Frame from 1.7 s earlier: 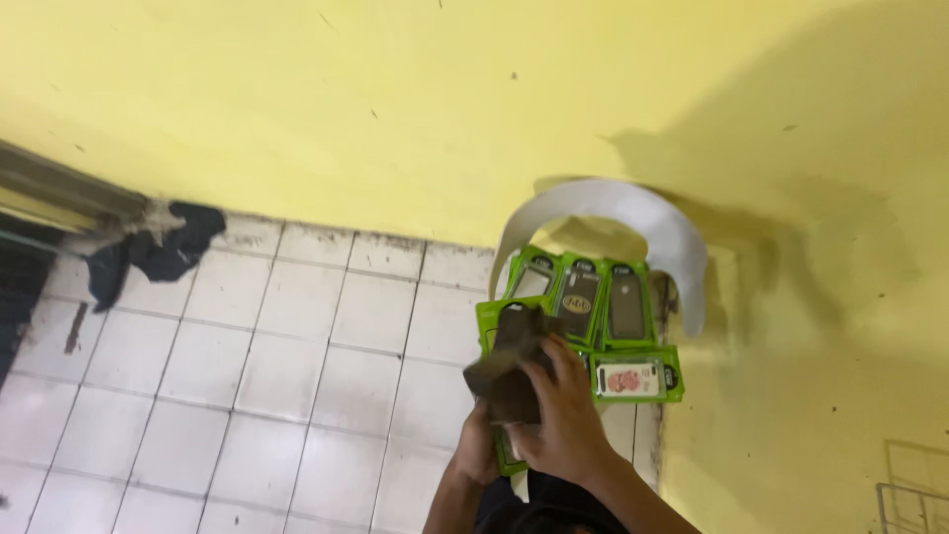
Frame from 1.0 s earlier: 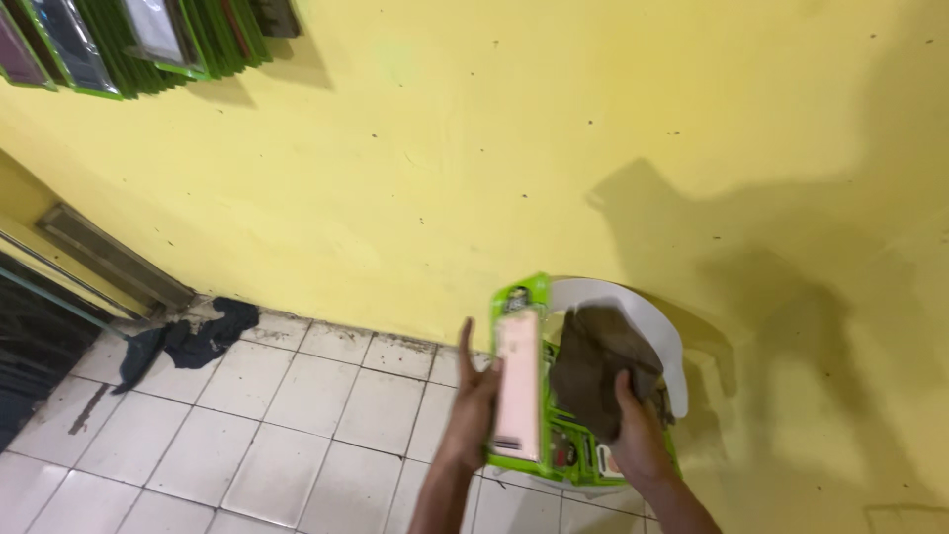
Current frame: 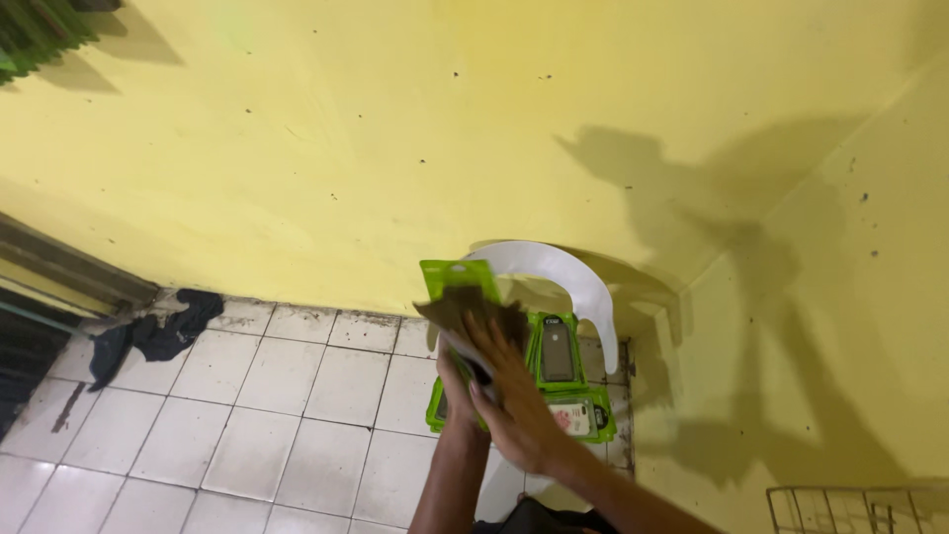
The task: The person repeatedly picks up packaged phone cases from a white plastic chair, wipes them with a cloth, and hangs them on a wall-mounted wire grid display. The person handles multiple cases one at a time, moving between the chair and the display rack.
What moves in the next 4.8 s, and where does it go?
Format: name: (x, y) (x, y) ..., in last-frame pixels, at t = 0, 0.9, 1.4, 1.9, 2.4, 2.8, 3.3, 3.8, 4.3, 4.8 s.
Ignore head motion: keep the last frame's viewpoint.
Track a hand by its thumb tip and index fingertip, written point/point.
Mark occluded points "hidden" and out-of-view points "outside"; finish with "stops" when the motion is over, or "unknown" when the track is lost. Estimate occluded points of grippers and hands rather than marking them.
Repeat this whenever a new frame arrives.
dark brown cloth: (472, 323) (486, 285) (502, 389) (506, 373) (500, 379) stops
peach-pink phone case in green package: (466, 319) (524, 394) (424, 336) (473, 418) (431, 434) (348, 446) (88, 450) outside outside outside
left hand: (453, 329)/(467, 297) (498, 345)/(528, 321) (391, 329)/(423, 313) (441, 399)/(474, 398) (396, 411)/(429, 407) (303, 433)/(325, 417) (42, 444)/(55, 435) outside outside outside
right hand: (473, 382)/(461, 335) (487, 332)/(479, 273) (517, 419)/(509, 379) (513, 386)/(518, 372) (494, 402)/(494, 399) (361, 412)/(373, 427) (95, 410)/(97, 407) outside outside outside

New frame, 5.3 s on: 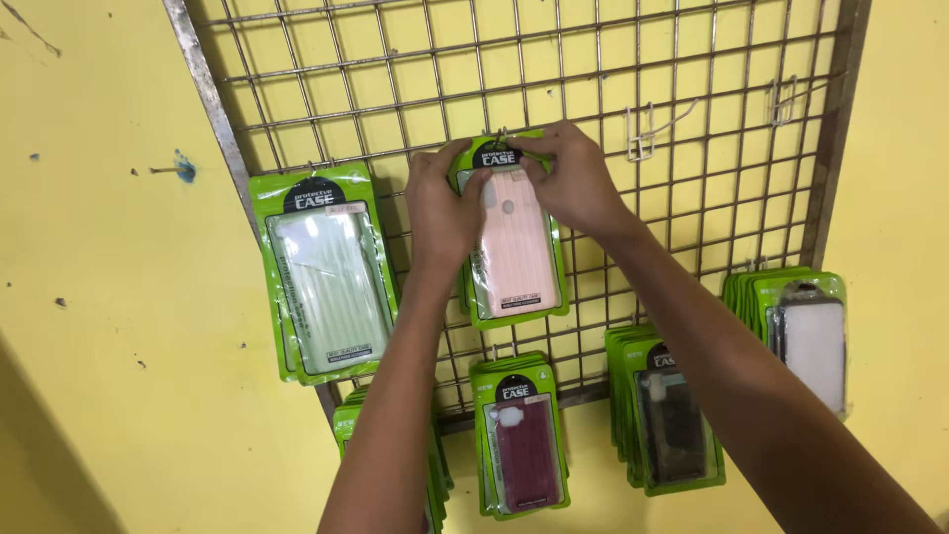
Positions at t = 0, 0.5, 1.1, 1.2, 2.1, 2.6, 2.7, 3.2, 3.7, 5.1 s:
peach-pink phone case in green package: (512, 234) (481, 235) hidden hidden hidden hidden hidden hidden hidden hidden
left hand: (486, 171)/(466, 138) (538, 315)/(517, 274) outside outside outside outside outside outside outside outside
right hand: (521, 159)/(510, 133) (568, 311)/(569, 258) outside outside outside outside outside outside outside outside

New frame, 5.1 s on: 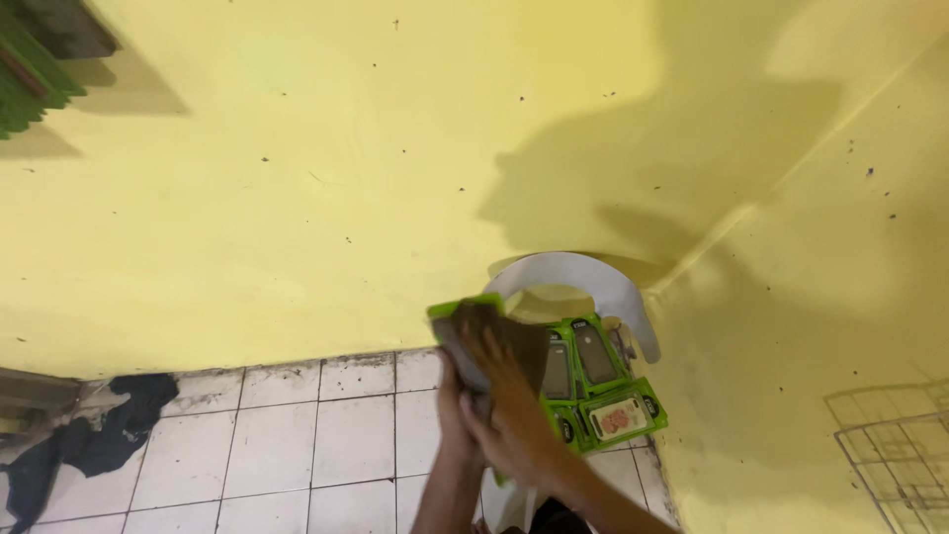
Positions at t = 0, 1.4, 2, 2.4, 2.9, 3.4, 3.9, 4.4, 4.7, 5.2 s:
dark brown cloth: (497, 346) (481, 353) (506, 386) (570, 425) (552, 393) (555, 378) stops
black Batman phone case in green package: (477, 356) (474, 366) (489, 378) (525, 395) (537, 422) (537, 449) outside outside outside outside
left hand: (440, 356)/(476, 332) (447, 374)/(482, 346) (463, 387)/(506, 357) (499, 372)/(513, 382) (511, 398)/(526, 411) (501, 438)/(517, 429) outside outside outside outside
right hand: (460, 395)/(473, 332) (464, 413)/(451, 364) (510, 429)/(502, 379) (581, 407)/(575, 380) (579, 372)/(578, 353) (536, 393)/(534, 402) outside outside outside outside

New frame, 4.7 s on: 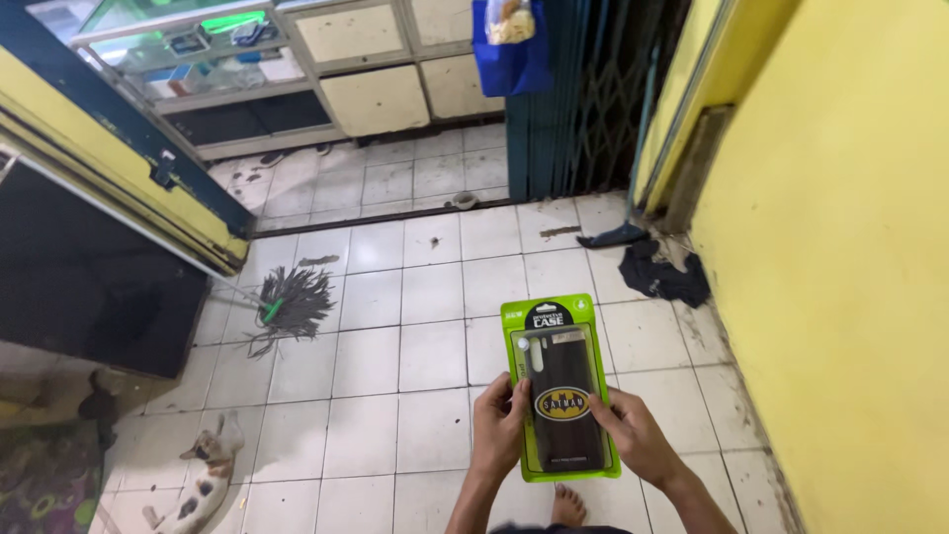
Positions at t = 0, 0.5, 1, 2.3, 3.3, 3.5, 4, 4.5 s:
black Batman phone case in green package: (559, 389) (570, 187) (679, 140) outside outside outside hidden hidden
left hand: (526, 386)/(531, 399) (545, 187)/(543, 182) (647, 133)/(653, 119) outside outside outside (881, 366)/(886, 380) outside
right hand: (591, 405)/(577, 418) (593, 205)/(581, 213) (684, 175)/(675, 180) unknown

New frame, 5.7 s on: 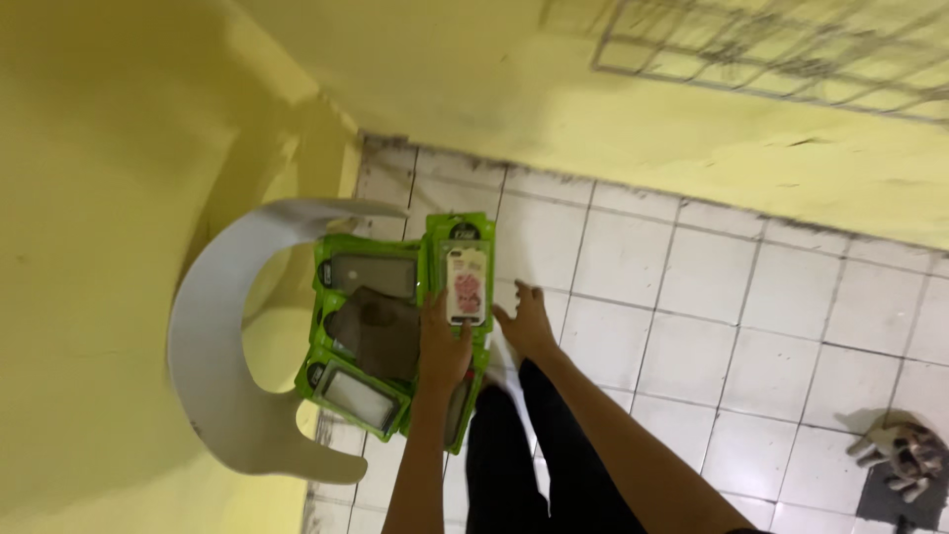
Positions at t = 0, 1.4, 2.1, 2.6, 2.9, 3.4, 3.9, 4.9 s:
dark brown cloth: (374, 332) (376, 324) outside outside outside outside outside outside
white phone case with pink print in green package: (464, 276) (390, 484) outside outside outside outside outside outside
left hand: (467, 324)/(442, 294) (374, 510)/(355, 502) outside outside outside outside outside outside
right hand: (493, 308)/(517, 281) (389, 313)/(392, 287) outside outside outside outside outside outside

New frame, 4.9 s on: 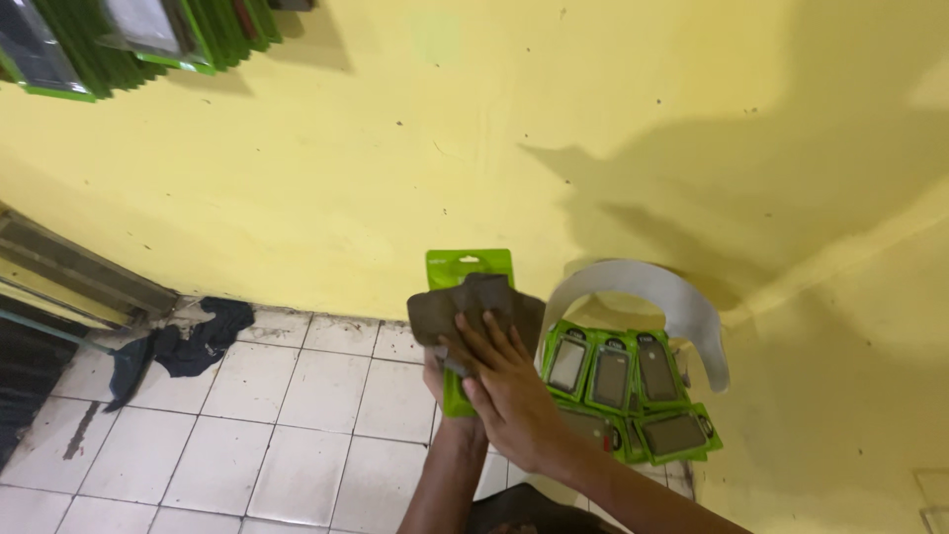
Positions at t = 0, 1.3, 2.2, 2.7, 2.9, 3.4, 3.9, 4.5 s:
dark brown cloth: (474, 319) (628, 325) (612, 337) (552, 416) hidden hidden hidden hidden
white phone case with pink print in green package: (469, 329) (595, 397) (532, 420) (361, 533) outside outside outside outside
left hand: (428, 331)/(467, 294) (596, 397)/(580, 395) (532, 418)/(523, 425) outside outside outside outside outside
right hand: (467, 379)/(446, 337) (619, 357)/(613, 359) (588, 370)/(594, 364) (358, 489)/(350, 484) outside/(288, 533) (76, 509)/(76, 513) outside outside

